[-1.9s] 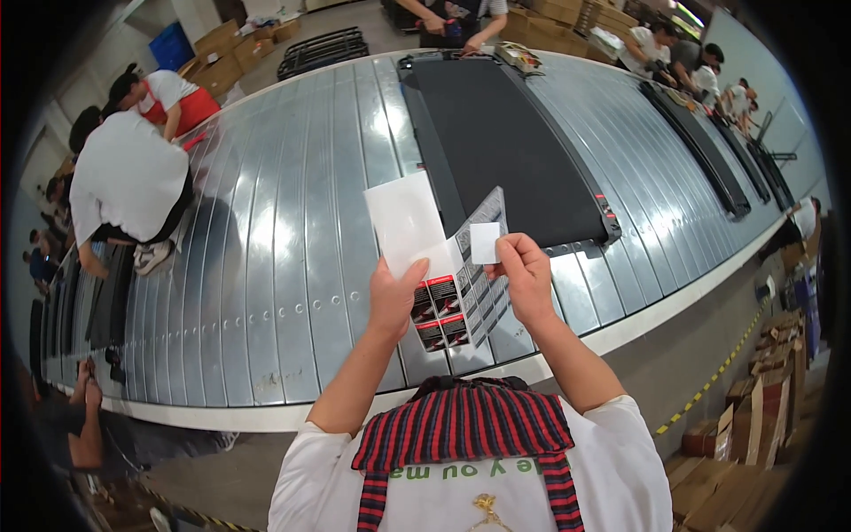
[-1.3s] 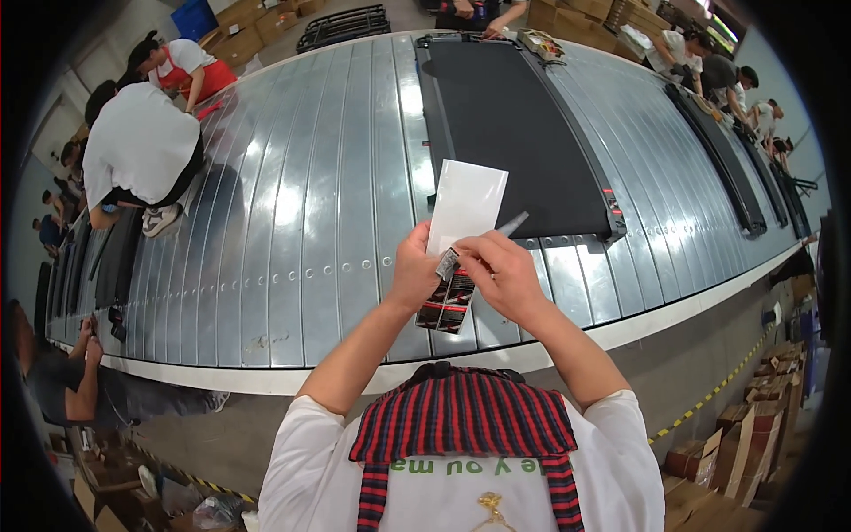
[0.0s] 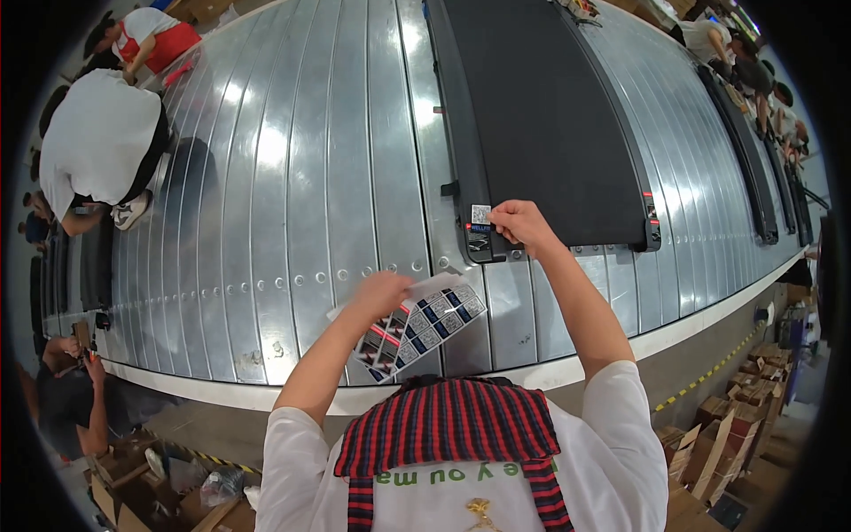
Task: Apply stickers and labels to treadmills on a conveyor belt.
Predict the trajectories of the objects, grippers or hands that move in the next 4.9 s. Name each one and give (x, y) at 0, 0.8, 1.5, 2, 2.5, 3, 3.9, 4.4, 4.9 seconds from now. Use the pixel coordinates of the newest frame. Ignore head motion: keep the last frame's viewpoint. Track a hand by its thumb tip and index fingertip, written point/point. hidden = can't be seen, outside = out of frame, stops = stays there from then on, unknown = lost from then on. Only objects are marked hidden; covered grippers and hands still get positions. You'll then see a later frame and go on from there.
bunch of sticker sheets: (412, 323) (436, 290) (430, 283) (426, 278) (431, 284) (432, 285) (448, 279) (452, 283) (463, 271)
blue and white QR code label: (480, 218) (482, 221) (477, 219) (475, 214) (493, 221) (504, 215) (518, 217) (525, 221) (532, 213)
left hand: (410, 297)/(411, 289) (450, 273)/(456, 269) (441, 269)/(452, 266) (445, 265)/(448, 262) (447, 273)/(451, 270) (446, 273)/(450, 271) (462, 266)/(466, 264) (474, 271)/(474, 271) (488, 260)/(486, 260)
right hand: (490, 215)/(491, 218) (490, 216)/(493, 221) (489, 215)/(492, 220) (487, 212)/(489, 216) (491, 215)/(493, 220) (494, 212)/(495, 217) (504, 213)/(507, 219) (517, 218)/(522, 224) (521, 216)/(522, 221)

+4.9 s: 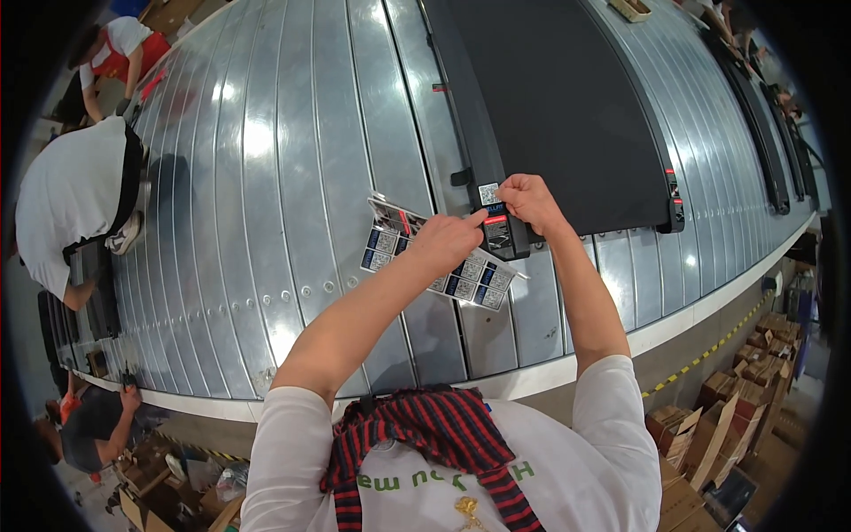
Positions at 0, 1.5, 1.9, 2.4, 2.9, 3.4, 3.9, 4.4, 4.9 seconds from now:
bunch of sticker sheets: (436, 258) (364, 224) (320, 203) (370, 215) (328, 203) (316, 221) (313, 235) (302, 228) (328, 221)
blue and white QR code label: (491, 199) (506, 244) stops
red and black warning sticker: hidden hidden hidden hidden hidden hidden hidden (360, 235) (304, 270)
left hand: (462, 245)/(460, 245) (331, 234)/(331, 216) (308, 223)/(305, 207) (349, 221)/(355, 203) (325, 218)/(337, 198) (338, 237)/(345, 231) (339, 248)/(346, 247) (316, 241)/(323, 234) (326, 237)/(328, 225)
right hand: (497, 193)/(499, 199) (437, 197)/(426, 200) (388, 194)/(397, 173) (384, 202)/(387, 193) (355, 244)/(358, 232) (367, 249)/(365, 235) (359, 259)/(354, 253) (376, 221)/(373, 225) (339, 281)/(329, 273)

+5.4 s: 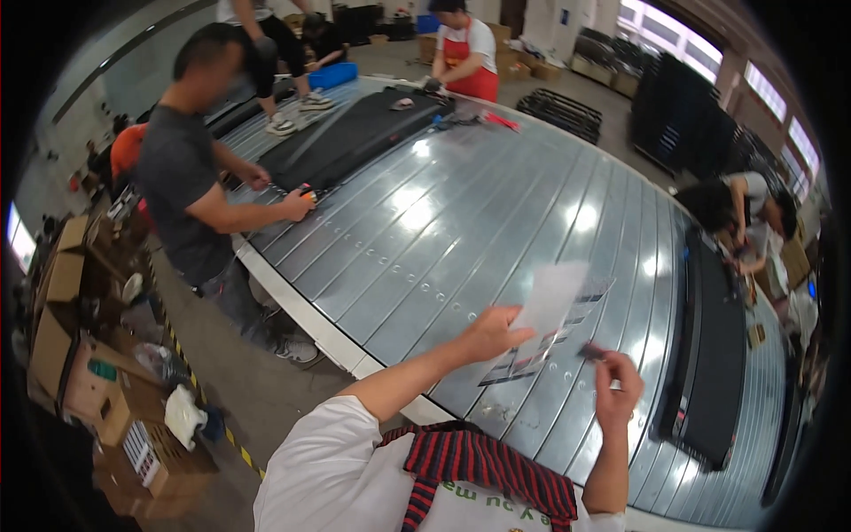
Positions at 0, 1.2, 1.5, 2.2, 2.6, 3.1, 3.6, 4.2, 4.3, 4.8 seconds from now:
bunch of sticker sheets: (548, 323) (533, 404) (532, 404) (501, 408) (465, 373) (518, 419) (559, 464) (566, 467) (564, 466) (563, 483)
red and black warning sticker: (592, 351) (551, 374) (541, 374) (529, 377) (536, 381) hidden hidden hidden hidden hidden
left hand: (531, 335)/(534, 324) (509, 397)/(514, 393) (502, 399)/(506, 390) (488, 403)/(494, 399) (423, 373)/(434, 365) (500, 428)/(510, 428) (546, 479)/(545, 470) (550, 485)/(547, 471) (547, 487)/(545, 473) (550, 501)/(546, 477)
right hand: (595, 371)/(605, 354) (561, 410)/(559, 378) (554, 412)/(551, 383) (526, 412)/(534, 386) (531, 412)/(540, 388) (545, 448)/(545, 432) (554, 454)/(555, 448) (552, 445)/(550, 442) (550, 443)/(549, 441) (561, 439)/(559, 440)

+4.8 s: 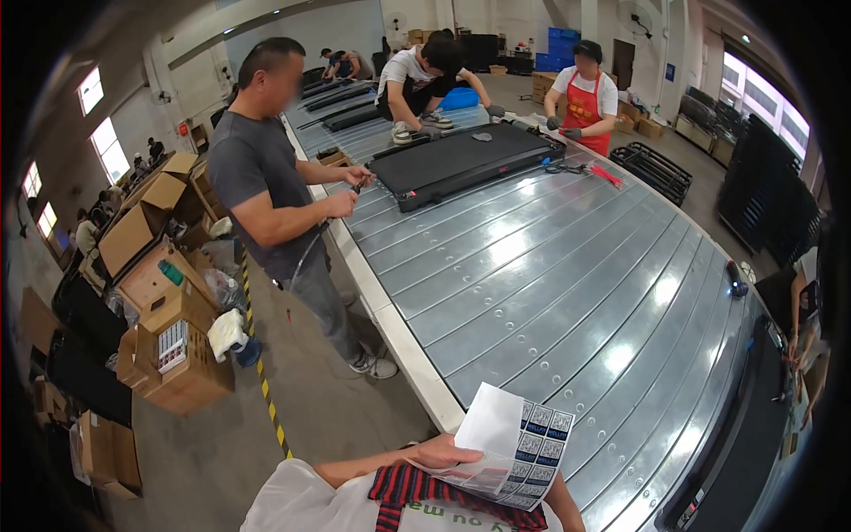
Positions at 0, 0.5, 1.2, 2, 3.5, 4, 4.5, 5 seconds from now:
bunch of sticker sheets: (505, 448) (467, 463) (433, 482) (534, 506) (562, 507) (565, 508) (565, 495) (543, 487)
left hand: (482, 456)/(494, 439) (433, 474)/(445, 468) (401, 484)/(416, 478) (508, 509)/(512, 499) (538, 510)/(539, 501) (540, 511)/(540, 504) (540, 501)/(542, 494) (519, 490)/(521, 481)
right hand: (538, 438)/(537, 439) (530, 442)/(527, 445) (521, 457)/(516, 460) (594, 479)/(588, 489) (613, 496)/(607, 506) (609, 491)/(601, 498) (581, 476)/(574, 472) (591, 485)/(585, 489)

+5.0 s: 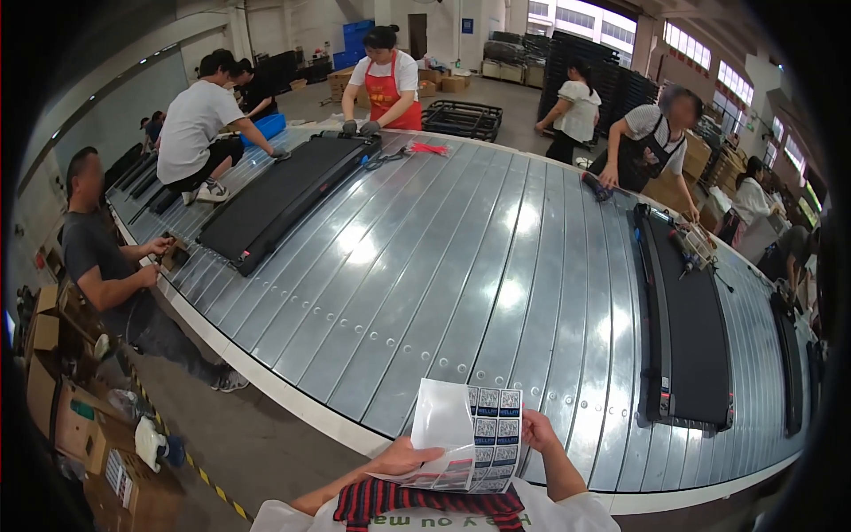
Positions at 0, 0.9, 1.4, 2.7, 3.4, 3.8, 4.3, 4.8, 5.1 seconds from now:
bunch of sticker sheets: (465, 438) (472, 436) (479, 436) (477, 433) (449, 447) (370, 452) (318, 429) (283, 369) (263, 297)
red and black warning sticker: hidden hidden hidden hidden hidden (408, 361) (369, 360) (351, 345) (374, 351)
left hand: (442, 451)/(442, 443) (449, 453)/(450, 445) (454, 453)/(456, 441) (457, 458)/(459, 448) (433, 474)/(438, 463) (359, 480)/(366, 469) (309, 452)/(318, 448) (262, 376)/(267, 374) (246, 301)/(254, 298)
right hand: (525, 411)/(523, 417) (514, 409)/(499, 410) (522, 415)/(509, 413) (511, 409)/(500, 413) (486, 410)/(470, 422) (421, 360)/(419, 372) (377, 365)/(375, 368) (359, 347)/(358, 348) (378, 353)/(378, 354)

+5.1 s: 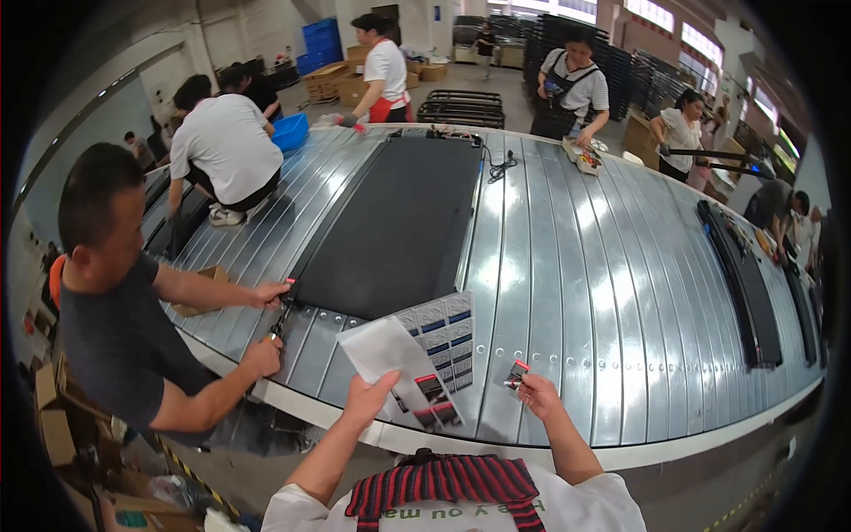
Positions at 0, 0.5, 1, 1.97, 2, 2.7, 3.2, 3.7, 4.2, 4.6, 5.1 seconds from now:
bunch of sticker sheets: (415, 360) (427, 397) (419, 394) (424, 383) (424, 384) (423, 384) (418, 387) (433, 375) (428, 366) (449, 389) (424, 361)
red and black warning sticker: (517, 375) (532, 382) (499, 336) (467, 336) (467, 336) (471, 338) (469, 341) (481, 331) (473, 318) (492, 355) (503, 327)
left hand: (394, 374)/(397, 364) (416, 383)/(418, 379) (417, 388)/(418, 381) (428, 367)/(429, 359) (429, 367)/(430, 359) (431, 366)/(432, 360) (426, 369)/(429, 368) (443, 359)/(448, 357) (442, 350)/(443, 348) (461, 376)/(462, 375) (398, 361)/(406, 355)
right hand: (524, 377)/(521, 377) (535, 381)/(534, 385) (501, 332)/(499, 335) (468, 325)/(471, 329) (468, 325)/(471, 329) (471, 326)/(474, 329) (469, 331)/(471, 334) (483, 322)/(485, 326) (470, 313)/(482, 314) (482, 336)/(500, 343) (509, 342)/(520, 347)

